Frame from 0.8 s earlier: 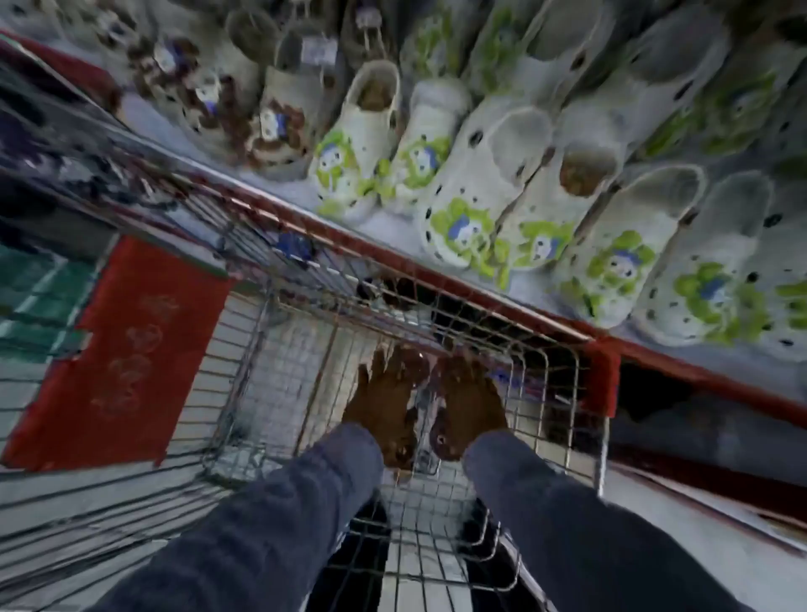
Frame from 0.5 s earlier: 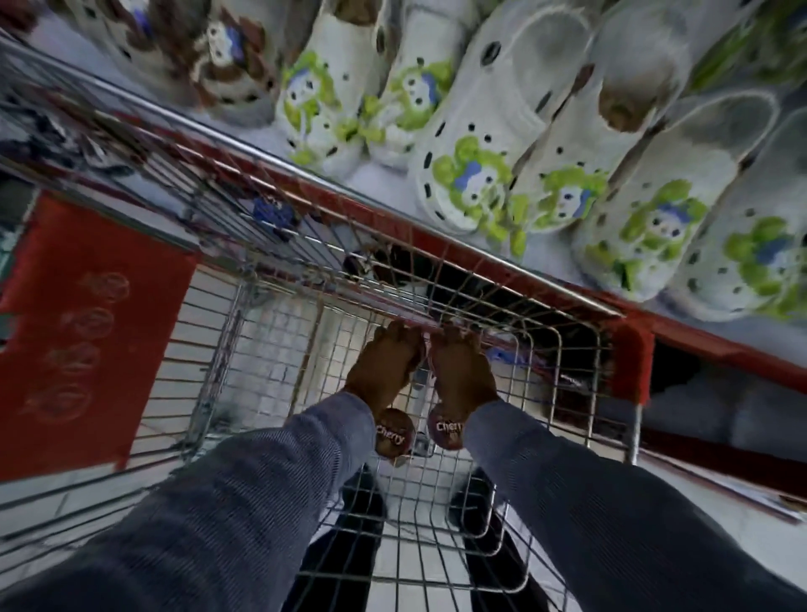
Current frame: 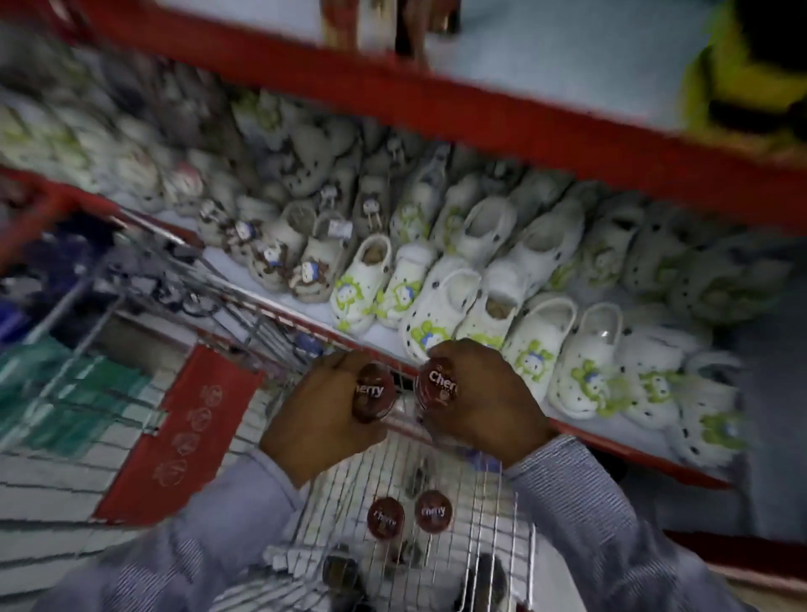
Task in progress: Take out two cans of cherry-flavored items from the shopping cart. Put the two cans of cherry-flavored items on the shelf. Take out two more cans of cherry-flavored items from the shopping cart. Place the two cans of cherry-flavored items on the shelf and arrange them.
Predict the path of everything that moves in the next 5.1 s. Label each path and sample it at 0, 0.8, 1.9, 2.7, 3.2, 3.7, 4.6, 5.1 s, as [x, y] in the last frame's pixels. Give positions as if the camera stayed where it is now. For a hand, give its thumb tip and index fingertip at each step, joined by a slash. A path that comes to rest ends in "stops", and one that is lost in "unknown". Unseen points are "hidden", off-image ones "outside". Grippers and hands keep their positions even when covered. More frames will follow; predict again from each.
round red Cherry polish tin: [372, 391] outside [536, 6] stops
round red Cherry polish tin: [438, 384] outside outside stops
round red Cherry polish tin: [386, 517] [386, 517] [386, 517] [386, 517] [391, 516] [390, 490] outside [522, 50]
round red Cherry polish tin: [434, 511] hidden hidden hidden hidden [430, 485] [653, 8] [588, 76]
left hand: [384, 431]/[378, 365] [572, 24]/outside [516, 150]/[547, 39] [397, 528]/[391, 474] [388, 513]/[385, 497] [393, 518]/[388, 481] [578, 42]/outside [548, 64]/[563, 3]
right hand: [424, 421]/[430, 354] [609, 38]/outside [606, 141]/outside [418, 532]/[418, 478] [427, 530]/[425, 476] [423, 516]/[428, 470] [611, 58]/outside [579, 73]/[611, 24]

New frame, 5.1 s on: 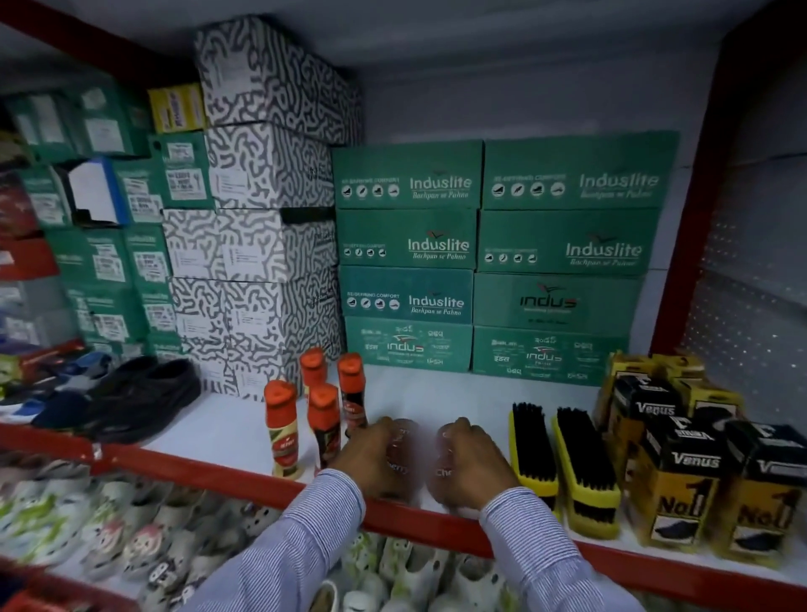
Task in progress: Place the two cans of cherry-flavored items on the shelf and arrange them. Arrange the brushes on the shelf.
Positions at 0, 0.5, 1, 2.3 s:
left hand: [411, 478]/[411, 446] [420, 431]/[423, 426] [410, 433]/[411, 422] [459, 463]/[466, 417]
right hand: [433, 478]/[448, 439] [448, 444]/[436, 442] [447, 441]/[435, 433] [519, 438]/[510, 407]

